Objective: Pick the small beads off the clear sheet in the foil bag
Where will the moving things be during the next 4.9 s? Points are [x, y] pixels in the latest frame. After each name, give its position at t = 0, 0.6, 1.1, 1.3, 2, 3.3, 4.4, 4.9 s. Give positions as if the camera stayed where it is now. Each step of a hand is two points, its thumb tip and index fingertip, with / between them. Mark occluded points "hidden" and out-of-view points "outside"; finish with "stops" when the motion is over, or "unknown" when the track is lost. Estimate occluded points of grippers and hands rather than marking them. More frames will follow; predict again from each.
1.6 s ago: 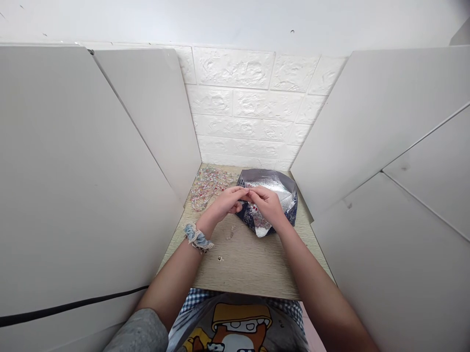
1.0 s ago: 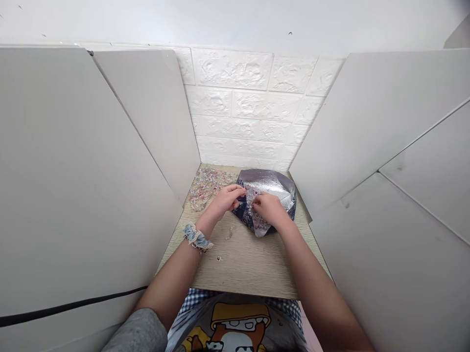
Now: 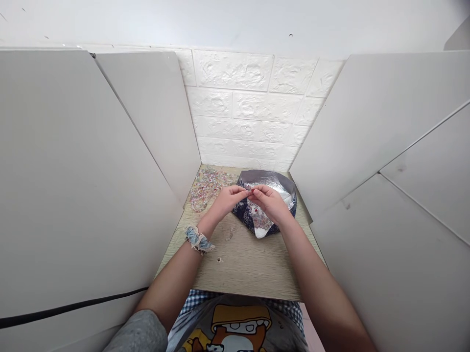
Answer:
right hand: [253, 190]/[252, 192] [250, 192]/[250, 192] [254, 189]/[252, 189] [252, 191]/[251, 190] [252, 191]/[251, 191] [250, 196]/[248, 200] [258, 205]/[256, 208] [257, 205]/[255, 209]

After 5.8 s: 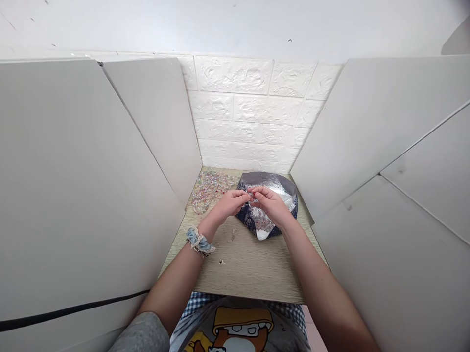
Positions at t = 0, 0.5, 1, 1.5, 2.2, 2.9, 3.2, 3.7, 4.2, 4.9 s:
thin clear beading string: [240, 209] [240, 209] [241, 209] [240, 209] [241, 209] [241, 209] [242, 209] [249, 200] [249, 195] [249, 196]
right hand: [255, 193]/[252, 194] [255, 194]/[254, 193] [256, 194]/[254, 193] [254, 195]/[252, 194] [252, 197]/[251, 196] [252, 198]/[255, 199] [255, 195]/[257, 197] [270, 184]/[272, 187] [284, 180]/[286, 184] [271, 185]/[269, 183]

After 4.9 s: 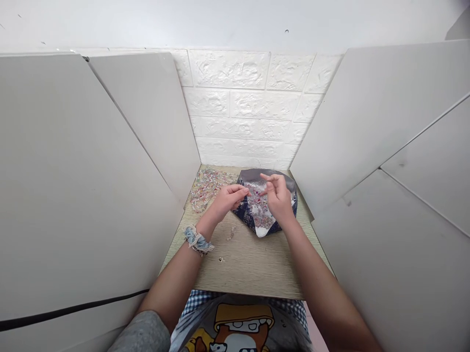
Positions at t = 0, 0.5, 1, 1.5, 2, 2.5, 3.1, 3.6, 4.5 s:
thin clear beading string: [247, 194] [245, 195] [247, 192] [245, 189] [238, 190] [234, 192] [234, 190] [239, 196] [230, 190]
red tube bead: hidden hidden hidden hidden [233, 197] [227, 227] stops
left hand: [249, 190]/[249, 198] [249, 189]/[249, 198] [248, 191]/[248, 200] [244, 191]/[249, 195] [229, 184]/[239, 167] [228, 183]/[238, 165] [233, 185]/[236, 188] [243, 185]/[243, 175] [225, 177]/[229, 182]
right hand: [268, 182]/[267, 180] [246, 198]/[247, 205] [298, 172]/[286, 173] [302, 172]/[290, 172] [299, 173]/[289, 173] [292, 174]/[284, 174] [259, 187]/[258, 199] [247, 196]/[245, 202] [266, 187]/[264, 194]

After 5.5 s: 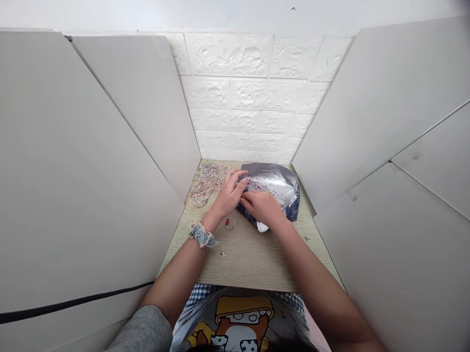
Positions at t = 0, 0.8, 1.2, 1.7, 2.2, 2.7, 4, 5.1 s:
left hand: [245, 180]/[249, 175] [242, 182]/[247, 178] [249, 188]/[250, 193] [248, 190]/[247, 196] [250, 192]/[249, 198] [252, 192]/[250, 198] [252, 189]/[250, 194] [252, 187]/[251, 192]
right hand: [241, 198]/[243, 202] [247, 193]/[248, 197] [249, 192]/[248, 194] [255, 193]/[256, 198] [271, 209]/[269, 213] [270, 209]/[267, 213] [262, 187]/[258, 187] [258, 187]/[256, 185]

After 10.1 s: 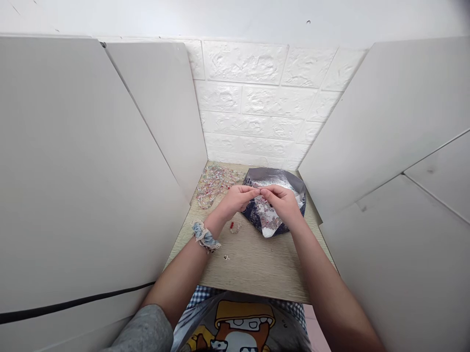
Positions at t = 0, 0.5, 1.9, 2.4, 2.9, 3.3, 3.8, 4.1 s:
thin clear beading string: [249, 201] [248, 201] [252, 215] [253, 213] [252, 210] [252, 207] [245, 200] [244, 200]
left hand: [262, 190]/[263, 197] [260, 192]/[259, 198] [266, 210]/[260, 218] [266, 207]/[260, 215] [266, 200]/[263, 209] [264, 198]/[264, 205] [251, 186]/[254, 195] [250, 190]/[252, 196]
right hand: [262, 191]/[258, 192] [264, 189]/[260, 190] [270, 221]/[278, 218] [277, 231]/[277, 230] [270, 218]/[268, 223] [271, 215]/[265, 215] stops

